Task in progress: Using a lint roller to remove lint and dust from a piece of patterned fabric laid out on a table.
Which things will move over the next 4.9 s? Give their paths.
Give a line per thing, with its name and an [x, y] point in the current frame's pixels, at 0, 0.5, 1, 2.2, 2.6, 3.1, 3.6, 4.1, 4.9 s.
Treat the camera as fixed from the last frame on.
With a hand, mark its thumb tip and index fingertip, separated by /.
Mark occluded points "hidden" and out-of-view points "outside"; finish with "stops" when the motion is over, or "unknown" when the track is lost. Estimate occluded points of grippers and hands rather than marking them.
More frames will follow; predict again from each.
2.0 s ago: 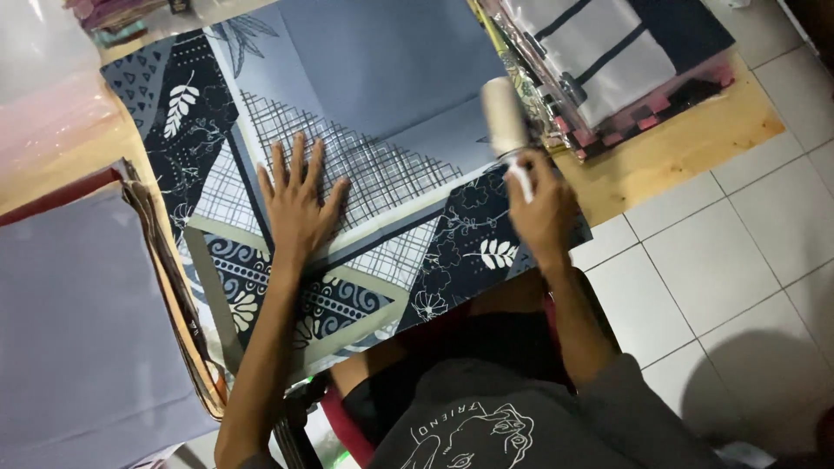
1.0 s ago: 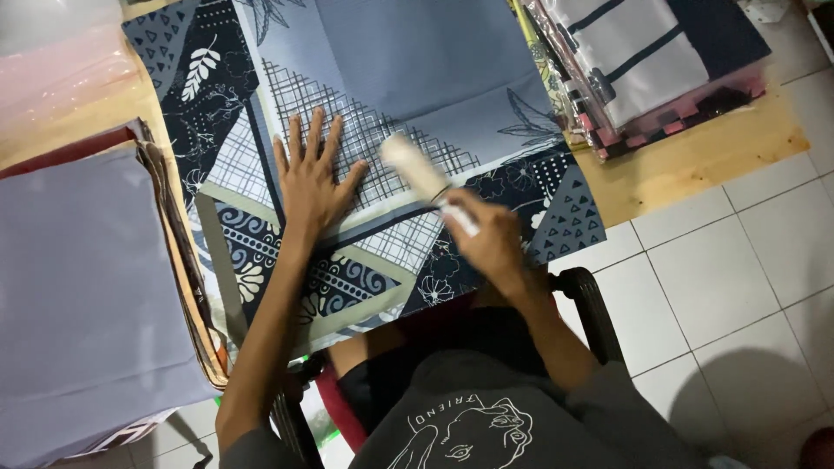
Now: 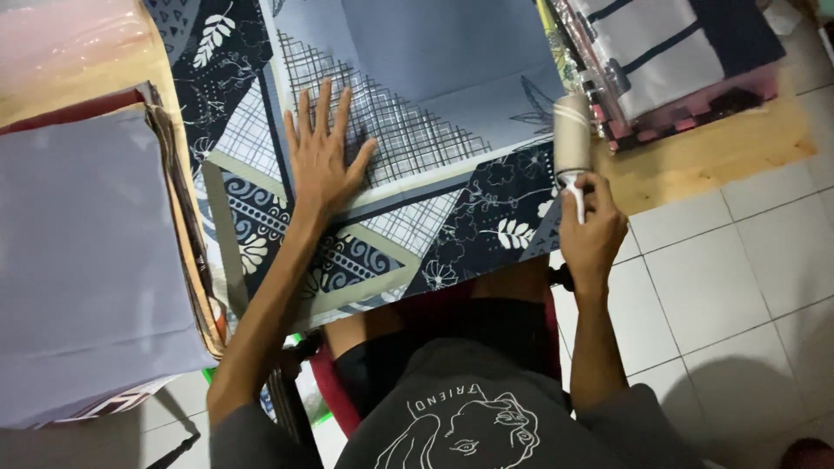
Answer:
lint roller with white handle: [572, 150] [529, 179] [458, 223] [517, 212] [289, 195] [313, 307] [275, 281] [340, 184] [344, 184]
left hand: [378, 147]/[352, 96] [407, 208]/[388, 159] [404, 210]/[386, 161] [374, 202]/[353, 156] [218, 149]/[226, 128] [229, 139]/[222, 117] [235, 147]/[239, 127] [260, 340]/[259, 299] [239, 345]/[233, 340]
right hand: [560, 196]/[569, 191] [530, 222]/[535, 209] [475, 264]/[478, 248] [519, 261]/[542, 246] [343, 212]/[333, 191] [347, 291]/[337, 279] [317, 267]/[309, 263] [380, 218]/[378, 210] [376, 214]/[375, 203]

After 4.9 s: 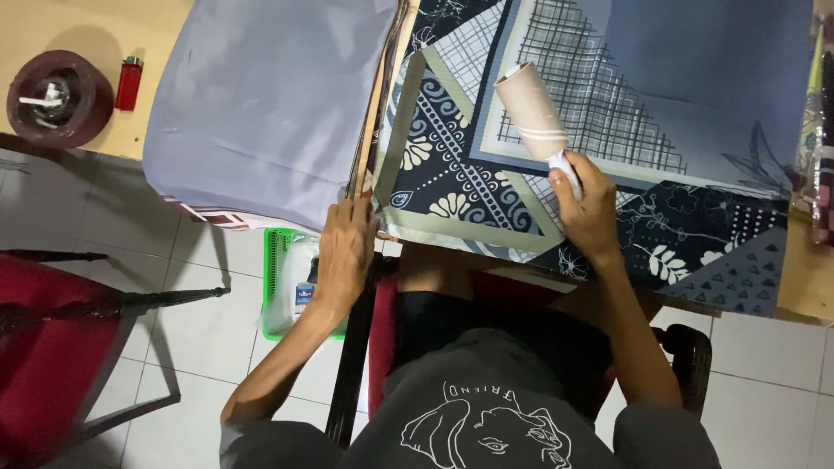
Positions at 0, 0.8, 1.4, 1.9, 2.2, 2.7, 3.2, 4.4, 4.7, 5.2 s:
lint roller with white handle: [540, 126] [544, 119] [553, 130] [473, 228] [649, 260] [625, 256] [658, 213] [630, 144] [802, 167] [527, 123]
left hand: [373, 217]/[372, 210] [371, 224]/[372, 227] [377, 207]/[383, 196] [445, 154]/[449, 131] [457, 168]/[451, 126] [463, 173]/[455, 125] [466, 98]/[464, 76] [510, 90]/[510, 35] [510, 90]/[509, 35] [470, 66]/[508, 37]
right hand: [553, 170]/[554, 160] [557, 165]/[558, 156] [548, 192]/[545, 182] [476, 277]/[469, 265] [632, 298]/[612, 292] [606, 303]/[598, 292] [639, 265]/[629, 267] [620, 201]/[610, 193] [766, 214]/[752, 210] [559, 166]/[565, 146]

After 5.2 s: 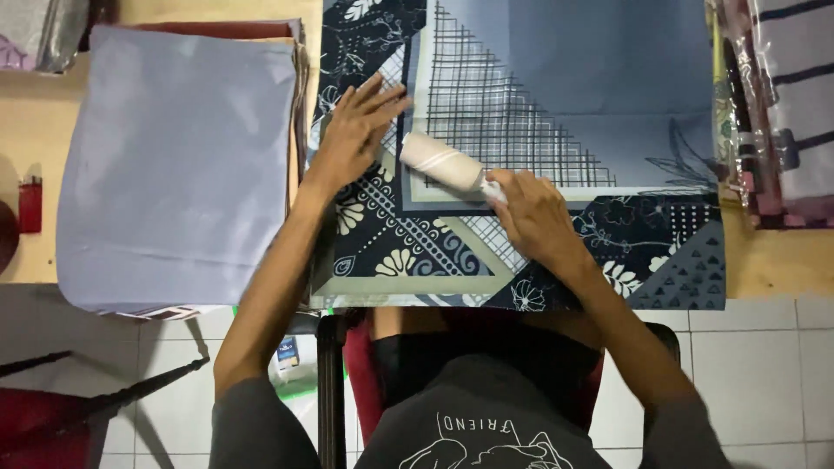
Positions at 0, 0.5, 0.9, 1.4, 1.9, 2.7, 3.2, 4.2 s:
lint roller with white handle: [452, 168] [432, 240] [410, 260] [446, 209] [500, 235] [540, 250] [473, 278] [476, 181]
left hand: [383, 124]/[411, 93] [389, 122]/[413, 100] [379, 120]/[407, 104] [373, 149]/[382, 127] [398, 213]/[396, 177] [392, 215]/[391, 175] [393, 218]/[394, 178] [439, 143]/[440, 97]
right hand: [493, 204]/[493, 184] [481, 249]/[471, 231] [455, 263]/[452, 258] [462, 276]/[446, 268] [490, 292]/[479, 282] [533, 310]/[524, 294] [489, 333]/[481, 326] [490, 232]/[478, 226]

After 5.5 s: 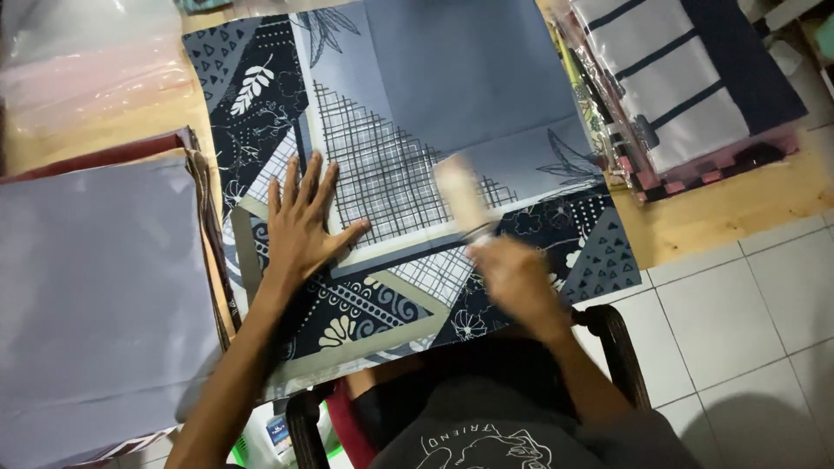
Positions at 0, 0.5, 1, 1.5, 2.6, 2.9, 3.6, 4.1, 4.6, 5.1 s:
lint roller with white handle: [468, 206] [583, 173] [555, 184] [461, 225] [518, 248] [558, 246] [623, 253] [557, 279] [468, 268] [597, 226]
left hand: [371, 226]/[338, 163] [371, 227]/[339, 163] [371, 227]/[338, 164] [372, 227]/[339, 164] [413, 298]/[383, 240] [414, 300]/[382, 241] [414, 300]/[381, 242] stops
right hand: [486, 252]/[478, 255] [572, 221]/[562, 217] [550, 235]/[541, 229] [483, 273]/[472, 268] [522, 305]/[518, 300] [556, 298]/[549, 290] [609, 303]/[597, 294] [569, 335]/[556, 328] [488, 314]/[478, 311] [592, 271]/[579, 265]

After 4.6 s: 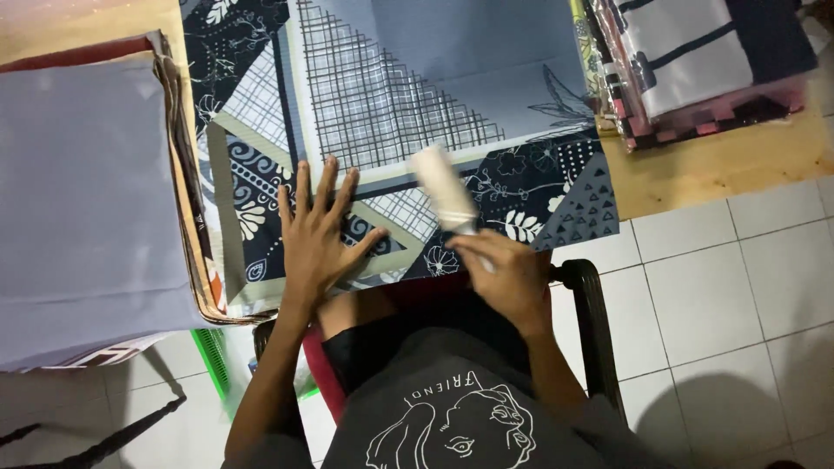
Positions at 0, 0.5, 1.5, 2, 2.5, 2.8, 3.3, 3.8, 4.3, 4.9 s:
lint roller with white handle: [448, 201] [585, 166] [329, 245] [311, 290] [268, 267] [285, 310] [350, 263] [464, 235] [577, 208] [593, 203]
left hand: [390, 231]/[359, 169] [387, 232]/[356, 170] [290, 114]/[293, 76] [267, 111]/[280, 68] [253, 85]/[273, 60] [213, 99]/[223, 72] [290, 239]/[271, 199] [316, 245]/[279, 197] stops
right hand: [465, 249]/[454, 244] [574, 214]/[562, 207] [369, 248]/[374, 234] [351, 274]/[344, 263] [308, 263]/[314, 256] [328, 332]/[323, 313] [366, 303]/[360, 309] [468, 280]/[460, 293] [563, 249]/[554, 270] [579, 244]/[569, 261]

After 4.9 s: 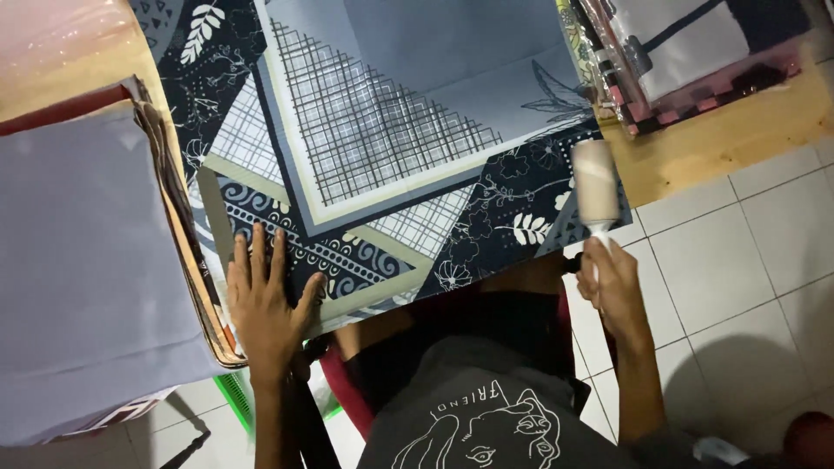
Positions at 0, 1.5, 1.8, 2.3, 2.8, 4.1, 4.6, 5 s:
lint roller with white handle: [597, 197] [542, 163] [445, 167] [483, 147] [583, 101] [547, 104] [398, 164] [413, 284]
left hand: [324, 275]/[282, 230] [370, 206]/[341, 154] [397, 173]/[377, 115] [397, 173]/[377, 112] [397, 175]/[377, 113] [396, 177]/[375, 114] [362, 122]/[366, 72] [375, 126]/[374, 67]
right hand: [587, 240]/[580, 258] [555, 216]/[547, 221] [472, 204]/[479, 190] [505, 190]/[515, 179] [575, 149]/[589, 144] [548, 151]/[558, 145] [442, 174]/[439, 152] [456, 264]/[443, 253]

